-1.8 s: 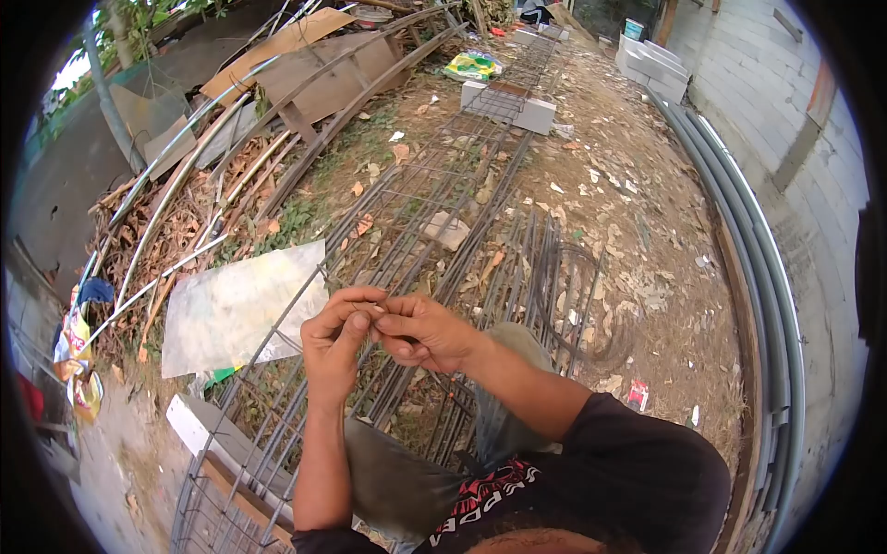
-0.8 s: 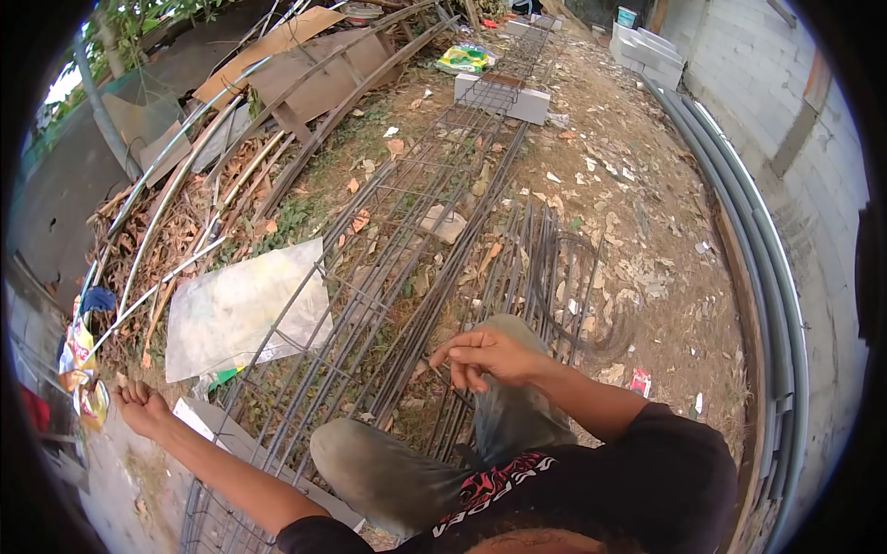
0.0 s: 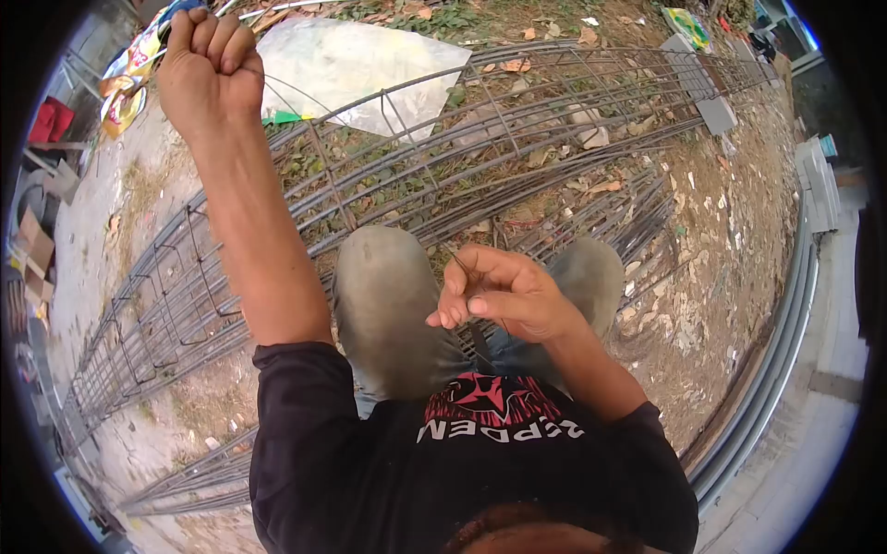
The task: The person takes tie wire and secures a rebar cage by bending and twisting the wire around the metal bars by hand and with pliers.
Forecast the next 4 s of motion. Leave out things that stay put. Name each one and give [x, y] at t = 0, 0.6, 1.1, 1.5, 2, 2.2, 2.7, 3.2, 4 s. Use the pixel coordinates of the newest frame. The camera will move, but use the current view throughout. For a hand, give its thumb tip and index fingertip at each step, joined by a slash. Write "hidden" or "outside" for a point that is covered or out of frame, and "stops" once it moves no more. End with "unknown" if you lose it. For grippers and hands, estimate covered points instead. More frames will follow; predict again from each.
thin metal tie wire: [346, 138] [345, 176] [315, 262] [314, 314] [299, 233] [307, 228] [294, 204] [313, 129] [330, 140]
left hand: [175, 17]/[191, 24] [161, 85]/[173, 91] [125, 151]/[127, 169] [94, 216]/[104, 231] [139, 269]/[150, 273] [149, 253]/[161, 259] [112, 219]/[126, 222] [133, 49]/[144, 59] [169, 98]/[182, 100]
right hand: [465, 296]/[452, 289] [501, 282]/[497, 265] [534, 295]/[509, 300] [450, 187]/[440, 193] [430, 180]/[423, 178] [427, 182]/[423, 177] [449, 194]/[444, 193] [456, 184]/[450, 186] [498, 253]/[486, 266]

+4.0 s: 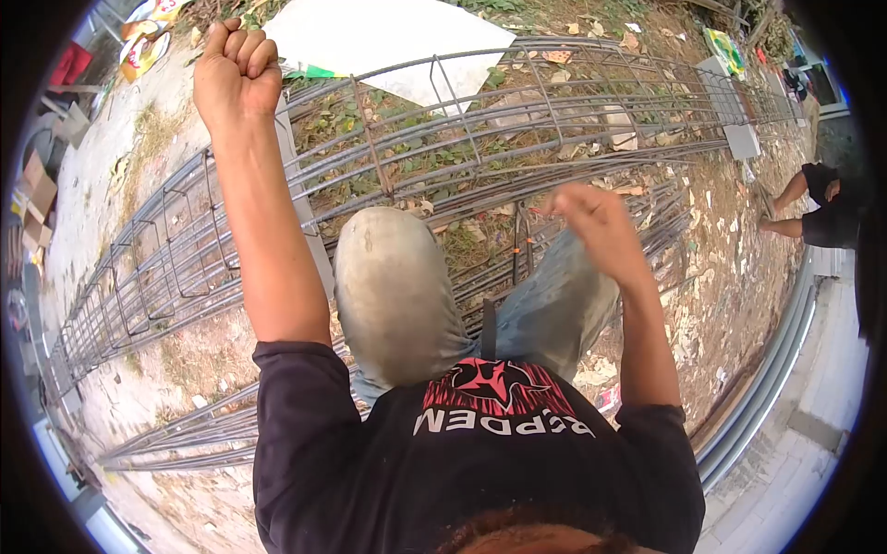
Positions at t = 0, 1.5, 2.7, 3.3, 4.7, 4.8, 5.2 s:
thin metal tie wire: [402, 90] [445, 94] [419, 56] [489, 47] [529, 155] [530, 156] [524, 148]
left hand: [213, 24]/[228, 26] [439, 45]/[435, 52] outside [431, 45]/[419, 41] [377, 61]/[371, 56] [361, 68]/[357, 74] [354, 72]/[352, 81]
right hand: [553, 237]/[536, 248] [482, 164]/[474, 178] [443, 85]/[428, 82] [560, 72]/[551, 58] [591, 140]/[586, 122] [586, 143]/[581, 127] [579, 143]/[574, 127]

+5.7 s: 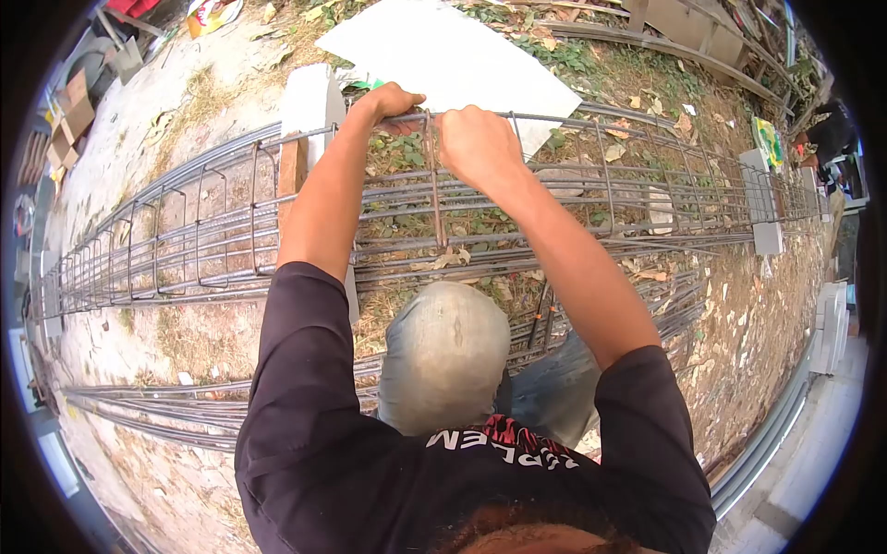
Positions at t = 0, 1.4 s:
right hand: [455, 134]/[450, 130] [437, 124]/[439, 122]

